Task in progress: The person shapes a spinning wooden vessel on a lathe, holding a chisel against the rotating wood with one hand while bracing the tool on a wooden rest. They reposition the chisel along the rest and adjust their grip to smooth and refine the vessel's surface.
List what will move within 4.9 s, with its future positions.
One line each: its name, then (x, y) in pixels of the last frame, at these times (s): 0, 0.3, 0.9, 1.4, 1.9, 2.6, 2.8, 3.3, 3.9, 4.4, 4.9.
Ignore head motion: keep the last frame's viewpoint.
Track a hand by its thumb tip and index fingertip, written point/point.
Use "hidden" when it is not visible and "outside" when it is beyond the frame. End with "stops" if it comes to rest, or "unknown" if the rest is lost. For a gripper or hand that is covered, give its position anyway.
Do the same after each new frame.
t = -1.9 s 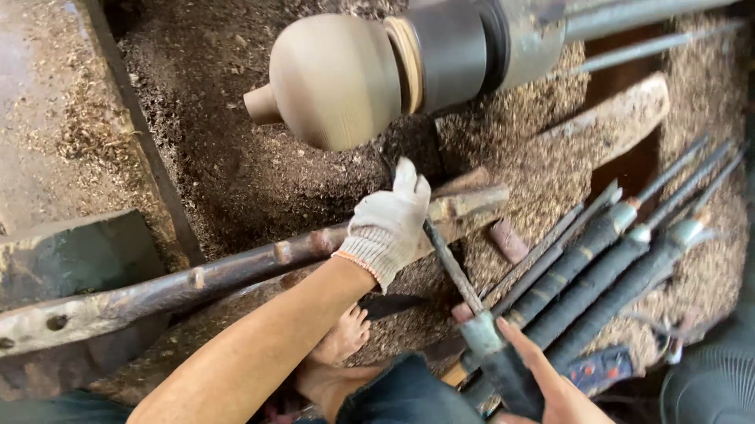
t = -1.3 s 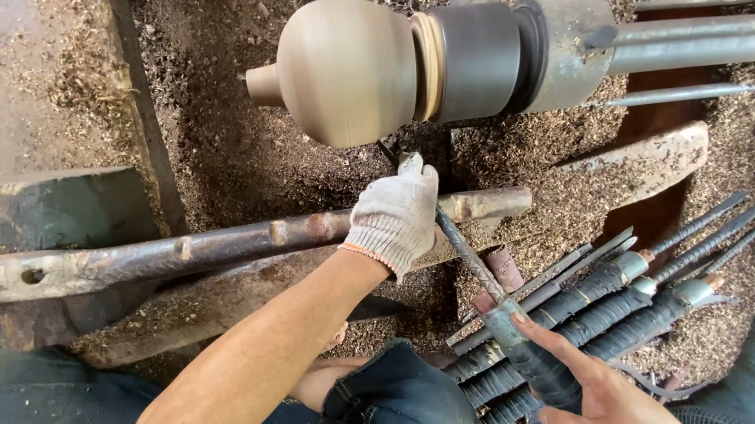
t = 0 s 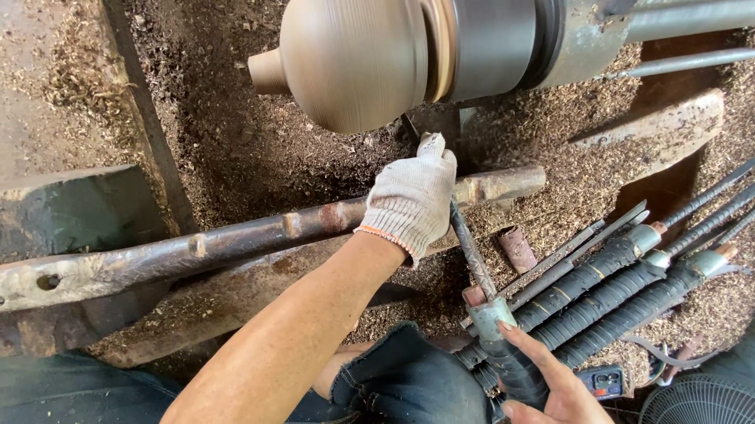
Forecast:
long turning chisel with black-wrapped handle: (485, 286) (481, 286) (474, 286) (506, 269) (498, 275) (487, 280) (485, 280) (477, 277) (460, 297) (456, 296) (476, 290)
left hand: (433, 190)/(438, 168) (432, 194)/(438, 168) (449, 164)/(439, 154) (436, 206)/(426, 185) (436, 199)/(434, 183) (438, 199)/(434, 173) (442, 187)/(433, 155) (425, 202)/(429, 156) (449, 133)/(471, 95) (391, 104)/outside (407, 208)/(434, 179)
right hand: (503, 403)/(499, 328) (496, 404)/(492, 329) (485, 403)/(486, 329) (551, 385)/(530, 297) (533, 394)/(521, 319) (502, 393)/(502, 322) (498, 392)/(498, 320) (489, 392)/(488, 320) (485, 374)/(489, 341) (468, 389)/(487, 339) (483, 404)/(496, 321)

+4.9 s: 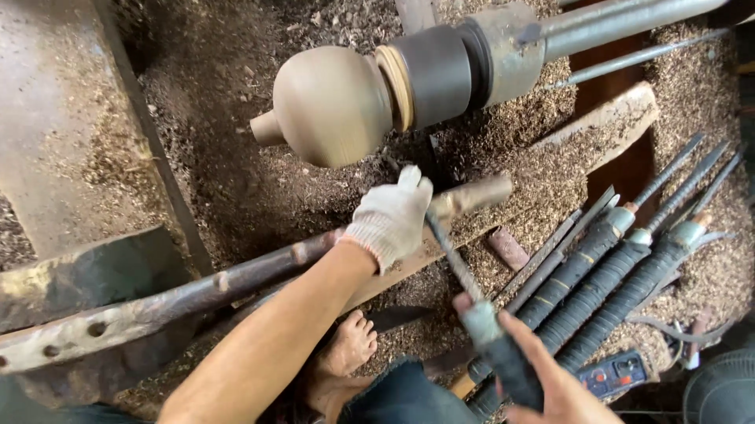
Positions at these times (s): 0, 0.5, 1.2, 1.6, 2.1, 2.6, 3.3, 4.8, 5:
long turning chisel with black-wrapped handle: (474, 297) (466, 293) (488, 284) (482, 288) (471, 294) (479, 286) (487, 272) (506, 266) (504, 269)
left hand: (395, 232)/(415, 202) (415, 239)/(406, 212) (420, 230)/(412, 221) (425, 233)/(414, 219) (425, 234)/(415, 209) (415, 239)/(403, 225) (421, 233)/(413, 224) (422, 224)/(414, 208) (427, 223)/(416, 206)
right hand: (507, 409)/(503, 325) (500, 398)/(496, 319) (542, 398)/(526, 307) (527, 401)/(518, 310) (507, 410)/(502, 322) (534, 388)/(513, 308) (540, 361)/(529, 283) (579, 369)/(554, 288) (574, 364)/(550, 294)

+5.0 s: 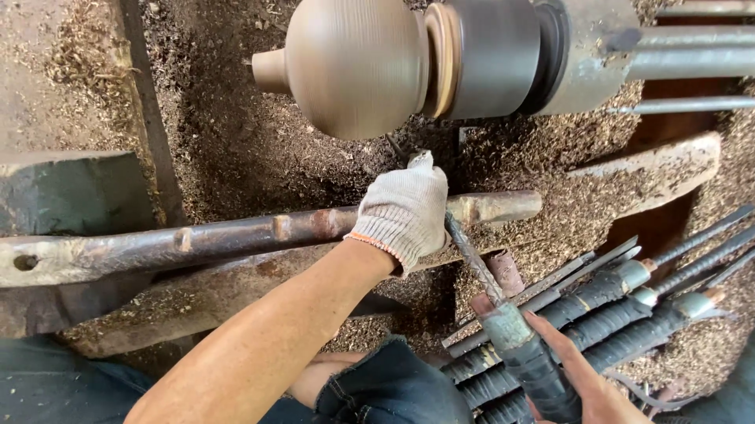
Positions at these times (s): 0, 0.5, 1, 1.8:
long turning chisel with black-wrapped handle: (494, 291) (481, 297) (475, 301) (465, 299)
left hand: (432, 223)/(424, 201) (425, 219)/(424, 201) (432, 225)/(427, 205) (427, 215)/(424, 159)
right hand: (533, 401)/(528, 325) outside/(512, 335) outside/(502, 334) (472, 423)/(486, 327)

